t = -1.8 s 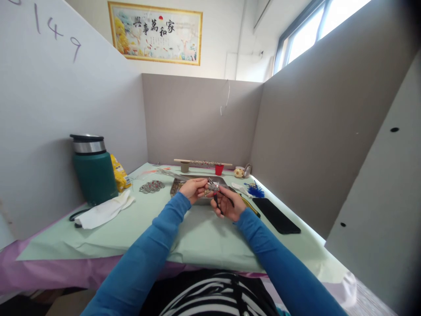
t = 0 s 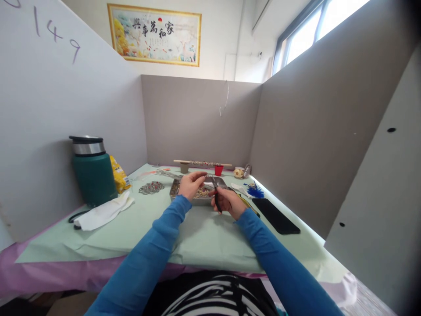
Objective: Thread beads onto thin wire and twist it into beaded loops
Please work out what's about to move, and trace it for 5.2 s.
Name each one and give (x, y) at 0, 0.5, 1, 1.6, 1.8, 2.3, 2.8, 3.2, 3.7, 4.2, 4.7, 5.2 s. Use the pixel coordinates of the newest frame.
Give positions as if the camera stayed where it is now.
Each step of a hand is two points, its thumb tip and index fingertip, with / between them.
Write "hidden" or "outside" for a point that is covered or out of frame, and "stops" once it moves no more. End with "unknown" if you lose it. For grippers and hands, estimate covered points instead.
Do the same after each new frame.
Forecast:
right hand: (217, 188)/(209, 195) (220, 189)/(208, 198) (220, 189)/(210, 196) (216, 192)/(210, 197) (216, 195)/(216, 205) (213, 192)/(216, 192) (214, 192)/(216, 186) (213, 193)/(215, 187) (213, 192)/(216, 188) (211, 189)/(210, 195) (212, 192)/(213, 186) (212, 192)/(213, 186)

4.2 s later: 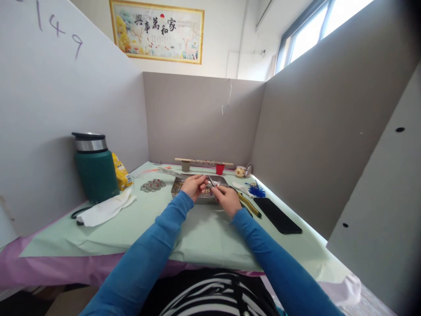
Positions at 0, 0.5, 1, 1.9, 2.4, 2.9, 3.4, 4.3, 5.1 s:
right hand: (212, 188)/(211, 194) (213, 190)/(215, 184) (213, 191)/(215, 184) (214, 190)/(212, 187) (214, 191)/(212, 186) (215, 191)/(213, 185) (216, 189)/(214, 191) (214, 190)/(213, 189) (214, 190)/(214, 193)

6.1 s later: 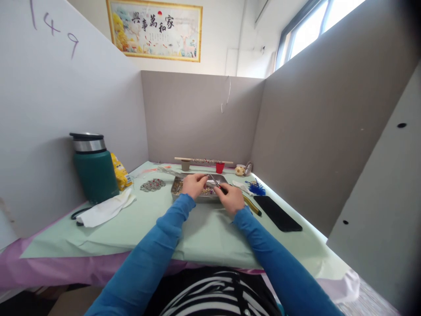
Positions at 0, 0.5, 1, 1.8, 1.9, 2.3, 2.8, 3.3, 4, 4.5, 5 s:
small beaded wire piece: (209, 176) (207, 176) (207, 176) (204, 181) (204, 181) (205, 182) (205, 183) (202, 180) (200, 179) (199, 178) (207, 178)
right hand: (215, 187)/(215, 189) (215, 187)/(215, 187) (212, 189)/(213, 187) (216, 191)/(218, 182) stops

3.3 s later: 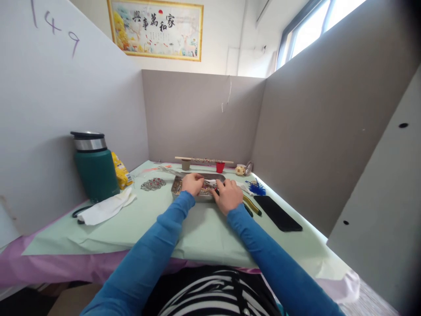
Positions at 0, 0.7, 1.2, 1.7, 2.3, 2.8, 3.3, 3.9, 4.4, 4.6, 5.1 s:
black-handled pliers: (216, 189) (220, 186) (220, 187) (223, 185) (224, 184) (225, 184) (223, 184) (218, 189) stops
right hand: (212, 190)/(218, 182) (217, 187)/(221, 182) (215, 187)/(220, 182) (217, 184)/(219, 181) (219, 184)/(222, 181) (220, 183)/(222, 181) (219, 184)/(221, 181) (216, 192)/(218, 185) (214, 191)/(218, 186) stops

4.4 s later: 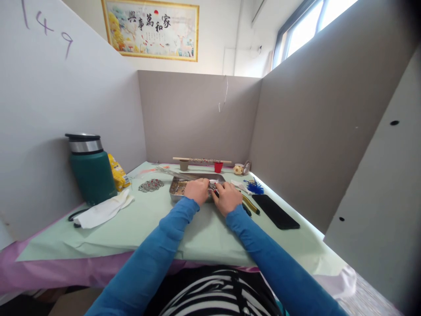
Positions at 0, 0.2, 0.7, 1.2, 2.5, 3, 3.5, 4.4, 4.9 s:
left hand: (207, 185)/(206, 185) (206, 185)/(207, 183) (207, 182)/(209, 181) (204, 178)/(206, 179) (202, 178)/(203, 179) stops

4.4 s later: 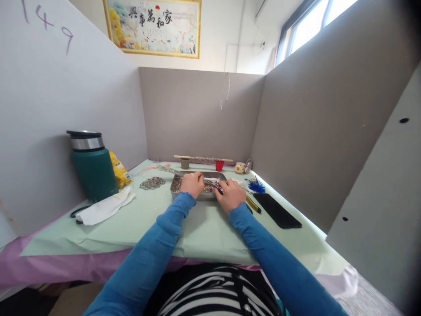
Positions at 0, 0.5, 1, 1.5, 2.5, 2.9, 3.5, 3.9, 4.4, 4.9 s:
right hand: (216, 187)/(219, 184) (216, 188)/(219, 184) (217, 188)/(219, 186) (219, 185)/(220, 182) (218, 182)/(217, 183) (217, 182)/(217, 183) (216, 182)/(216, 188) (215, 183)/(212, 191) stops

